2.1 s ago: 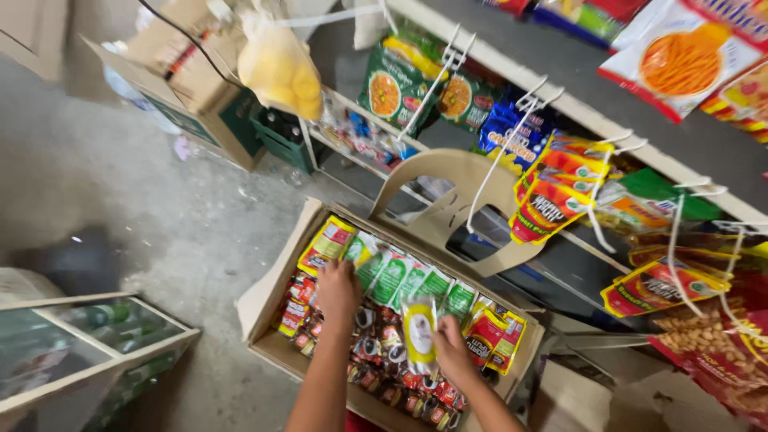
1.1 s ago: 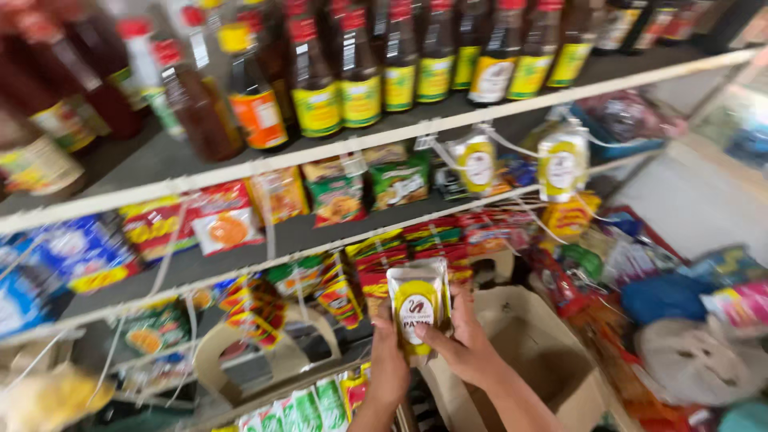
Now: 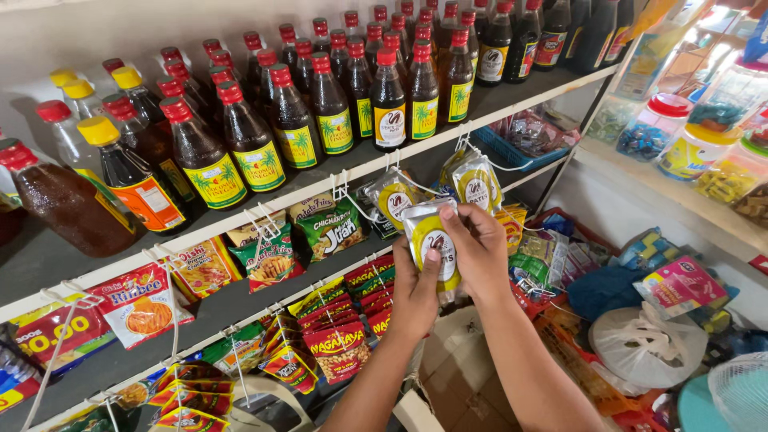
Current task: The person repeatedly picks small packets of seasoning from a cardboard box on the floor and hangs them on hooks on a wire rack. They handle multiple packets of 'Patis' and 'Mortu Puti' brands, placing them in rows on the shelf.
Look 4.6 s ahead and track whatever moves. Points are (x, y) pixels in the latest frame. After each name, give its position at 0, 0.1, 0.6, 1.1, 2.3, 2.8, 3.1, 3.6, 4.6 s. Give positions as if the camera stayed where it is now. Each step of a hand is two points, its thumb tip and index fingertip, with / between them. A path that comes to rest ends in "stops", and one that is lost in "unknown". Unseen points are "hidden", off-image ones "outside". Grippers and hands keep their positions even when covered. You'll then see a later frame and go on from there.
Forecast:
silver and yellow Patis packets: (433, 248) (436, 247) (437, 247) (439, 244) (427, 240) (400, 211) (389, 193) (392, 189) (390, 226)
left hand: (433, 251)/(424, 231) (435, 250)/(425, 231) (433, 252)/(425, 231) (435, 249)/(427, 230) (423, 240)/(418, 237) (398, 216)/(367, 206) (398, 200)/(359, 188) (400, 203)/(385, 182) outside
right hand: (447, 211)/(441, 215) (449, 209)/(443, 215) (443, 206)/(440, 218) (445, 197)/(442, 213) (438, 201)/(436, 202) (412, 182)/(412, 180) (396, 188)/(401, 165) (393, 186)/(397, 164) outside

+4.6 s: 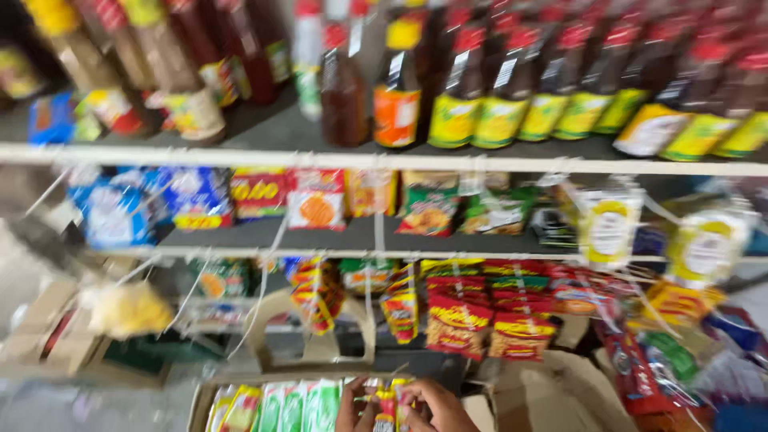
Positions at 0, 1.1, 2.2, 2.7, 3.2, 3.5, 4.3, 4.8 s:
silver and yellow Patis packets: hidden outside outside outside outside outside (459, 413) (627, 410)
left hand: (378, 388)/(368, 368) outside outside outside outside outside (459, 406)/(461, 402) (685, 403)/(676, 398)
right hand: (406, 406)/(405, 386) outside outside/(218, 430) outside outside outside (490, 404)/(494, 398) (733, 405)/(734, 402)

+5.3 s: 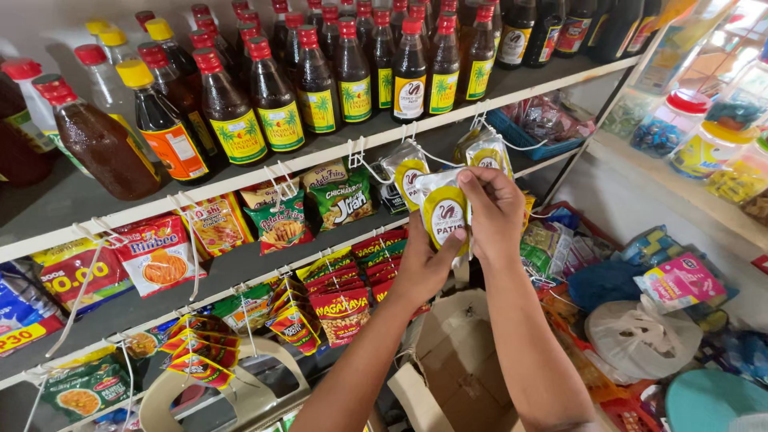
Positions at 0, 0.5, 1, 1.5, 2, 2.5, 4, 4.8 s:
silver and yellow Patis packets: (446, 216) (453, 211) (455, 212) (454, 209) (437, 199) (420, 189) (417, 176) (423, 202)
left hand: (461, 232)/(443, 203) (466, 227)/(445, 201) (468, 225)/(447, 204) (464, 218)/(447, 201) (445, 204)/(431, 204) (433, 207)/(398, 191) (444, 201)/(401, 152) (337, 348)/(329, 323)
right hand: (464, 176)/(463, 173) (473, 170)/(471, 171) (467, 162)/(468, 168) (465, 160)/(462, 159) (453, 170)/(450, 151) (427, 166)/(431, 144) (424, 170)/(417, 154) (367, 320)/(369, 289)

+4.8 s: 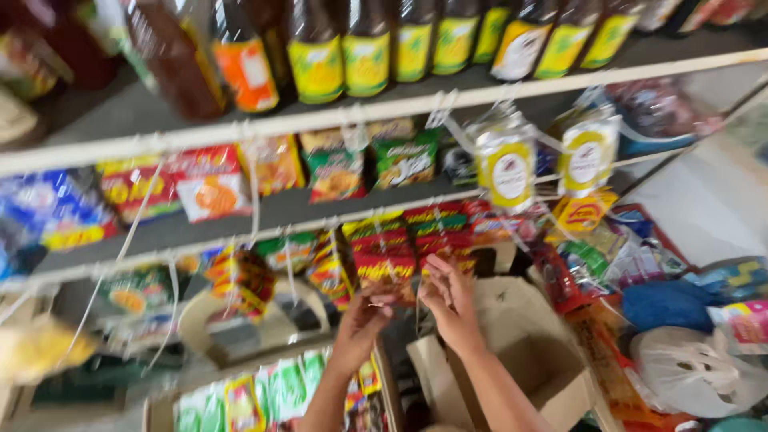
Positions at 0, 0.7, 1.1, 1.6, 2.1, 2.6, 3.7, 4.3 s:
red and yellow Mortu Puti packet: hidden (309, 400) (309, 407) (295, 402) (300, 386) (412, 374) (488, 319) (475, 332)
left hand: (387, 312)/(382, 285) (288, 427)/(288, 421) outside outside (256, 398)/(253, 406) (417, 366)/(406, 359) (441, 160)/(450, 115) (371, 158)/(342, 127)
right hand: (426, 292)/(433, 260) (320, 403)/(318, 395) (320, 409)/(315, 381) (303, 406)/(307, 399) (335, 382)/(334, 373) (415, 348)/(420, 338) (509, 289)/(505, 290) (497, 300)/(492, 299)

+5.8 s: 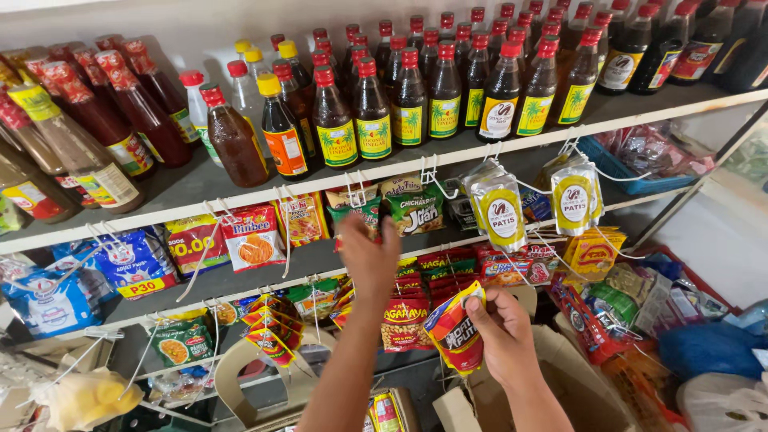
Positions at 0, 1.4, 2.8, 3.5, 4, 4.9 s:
red and yellow Mortu Puti packet: (458, 330) (447, 252) (449, 255) (403, 214) (393, 220) hidden
left hand: (393, 219)/(364, 213) (420, 197)/(438, 188) (430, 199)/(433, 199) (410, 299)/(395, 260) (367, 361)/(369, 342) outside
right hand: (473, 301)/(469, 300) (449, 211)/(445, 221) (449, 209)/(446, 220) (415, 186)/(415, 195) (402, 202)/(405, 198) outside

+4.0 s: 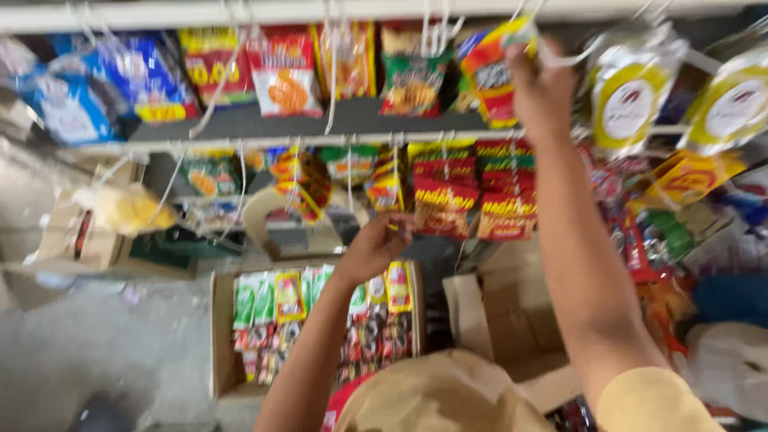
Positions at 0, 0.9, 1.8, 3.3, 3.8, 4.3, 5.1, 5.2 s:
red and yellow Mortu Puti packet: (496, 74) hidden hidden (564, 93) hidden hidden hidden hidden
red and yellow Mortu Puti packet: (289, 295) (289, 295) (271, 308) (543, 196) (553, 192) (551, 190) (522, 119) (522, 115)
left hand: (405, 241)/(411, 222) (355, 342)/(352, 342) (272, 314)/(271, 320) (585, 149)/(581, 122) (641, 106)/(632, 102) (629, 100)/(611, 105) (540, 89)/(541, 47) (533, 84)/(534, 43)
right hand: (507, 53)/(509, 48) (378, 320)/(365, 307) (330, 364)/(325, 342) (580, 161)/(561, 172) (596, 143)/(569, 156) (598, 138)/(572, 163) (543, 95)/(525, 99) (541, 86)/(525, 90)

